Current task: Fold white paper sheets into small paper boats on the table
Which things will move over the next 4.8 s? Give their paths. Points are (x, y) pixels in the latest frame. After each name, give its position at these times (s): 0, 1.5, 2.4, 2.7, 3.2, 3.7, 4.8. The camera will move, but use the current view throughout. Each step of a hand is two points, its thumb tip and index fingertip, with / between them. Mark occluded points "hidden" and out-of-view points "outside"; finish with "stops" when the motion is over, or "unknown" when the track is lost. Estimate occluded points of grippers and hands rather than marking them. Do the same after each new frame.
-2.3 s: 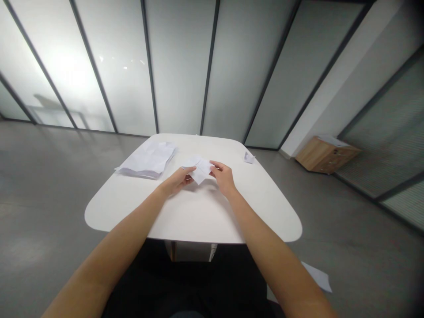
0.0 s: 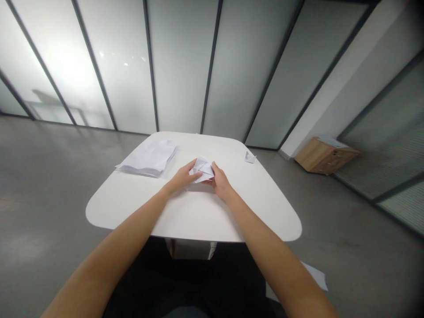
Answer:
creased white paper sheet: (202, 170) (204, 169) (211, 169) (210, 169) (205, 173) (204, 177) (208, 162)
left hand: (203, 174)/(201, 161) (194, 175)/(202, 159) (199, 175)/(205, 167) (196, 170)/(198, 168) (199, 171)/(197, 170) (204, 179)/(206, 175) (204, 177)/(209, 168)
right hand: (209, 164)/(204, 169) (207, 168)/(210, 162) (214, 167)/(214, 164) (215, 165)/(215, 164) (212, 167)/(210, 165) (210, 162)/(208, 166) (204, 166)/(205, 166)

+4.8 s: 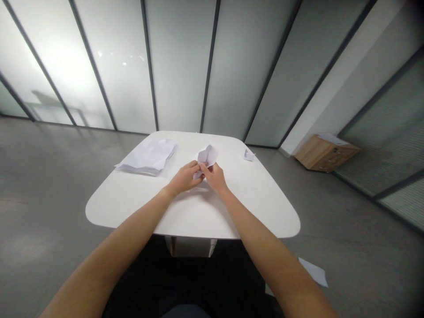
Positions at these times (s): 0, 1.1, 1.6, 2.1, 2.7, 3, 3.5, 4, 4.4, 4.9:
creased white paper sheet: (206, 160) (198, 159) (172, 158) (147, 156) stops
creased white paper sheet: (248, 155) (248, 155) (248, 155) (248, 155) (228, 159) (201, 169) (202, 162) (199, 165) (197, 167) (198, 169)
left hand: (202, 175)/(207, 166) (176, 157)/(177, 148) unknown
right hand: (202, 164)/(203, 165) (232, 161)/(231, 163) (228, 163)/(228, 163) (246, 162)/(248, 157) (232, 162)/(232, 160) (204, 172)/(203, 169) (202, 163)/(202, 161) (201, 164)/(199, 161) (202, 166)/(200, 161) (201, 165)/(204, 167)

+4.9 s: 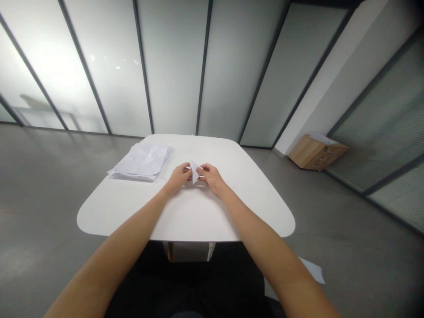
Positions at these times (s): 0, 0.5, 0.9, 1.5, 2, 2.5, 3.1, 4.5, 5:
creased white paper sheet: (193, 172) (195, 168) (194, 169) (197, 167) (196, 168) (196, 167) (193, 167) (196, 167) (203, 167)
left hand: (195, 170)/(195, 169) (195, 168)/(191, 167) (194, 165)/(190, 166) (195, 169)/(194, 169) (195, 169)/(190, 163) (192, 163)/(194, 166) (186, 159)/(192, 164) (193, 167)/(192, 164) (202, 177)/(203, 166)
right hand: (197, 168)/(200, 170) (202, 163)/(199, 162) (198, 167)/(198, 167) (199, 171)/(198, 172) (198, 170)/(198, 165) (205, 165)/(203, 159) (202, 166)/(200, 160) (200, 172)/(199, 167) (199, 173)/(202, 167)

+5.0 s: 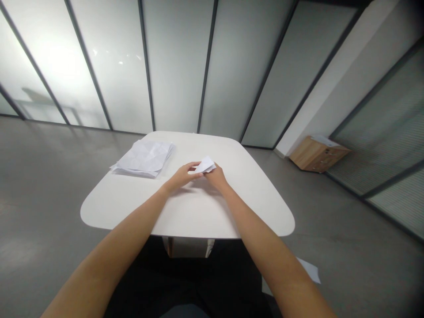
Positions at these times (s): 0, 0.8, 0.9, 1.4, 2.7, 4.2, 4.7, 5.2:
creased white paper sheet: (205, 165) (197, 164) (196, 163) (198, 160) (198, 165) (198, 170) (195, 172) (202, 167)
left hand: (203, 175)/(204, 164) (188, 156)/(193, 165) (189, 156)/(193, 163) (199, 167)/(197, 160) (190, 166)/(194, 163) (198, 165)/(198, 169) (191, 157)/(197, 166) (189, 157)/(189, 158)
right hand: (200, 171)/(203, 166) (200, 170)/(200, 159) (197, 171)/(199, 159) (196, 169)/(203, 154) (205, 161)/(200, 162) (200, 169)/(200, 155) (200, 172)/(197, 161) (205, 163)/(204, 165)

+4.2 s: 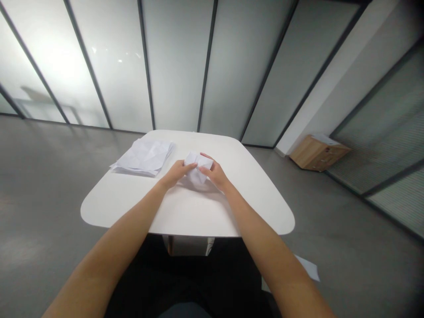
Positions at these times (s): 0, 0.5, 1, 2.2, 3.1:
creased white paper sheet: (197, 169) (194, 170) (201, 165) (197, 172) (199, 159)
left hand: (197, 164)/(197, 168) (190, 155)/(196, 165) (188, 155)/(188, 157) (200, 167)/(195, 161) (194, 165)/(195, 164)
right hand: (199, 168)/(200, 153) (199, 170)/(196, 160) (204, 162)/(204, 164) (200, 168)/(196, 165) (202, 163)/(206, 159)

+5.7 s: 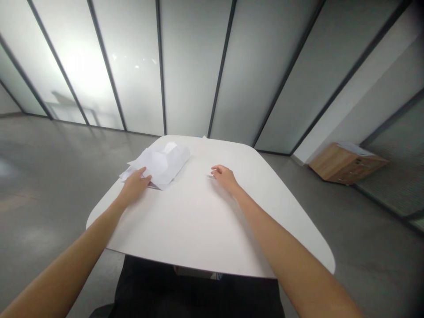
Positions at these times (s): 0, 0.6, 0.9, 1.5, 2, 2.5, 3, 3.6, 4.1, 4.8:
creased white paper sheet: hidden (161, 156) (161, 157) (158, 155) (161, 155) (160, 155) (158, 156) (155, 151) (155, 155) (152, 156)
right hand: (214, 172)/(211, 169) (177, 166)/(173, 161) (178, 170)/(172, 169) (168, 177)/(164, 177) (167, 181)/(165, 183) unknown

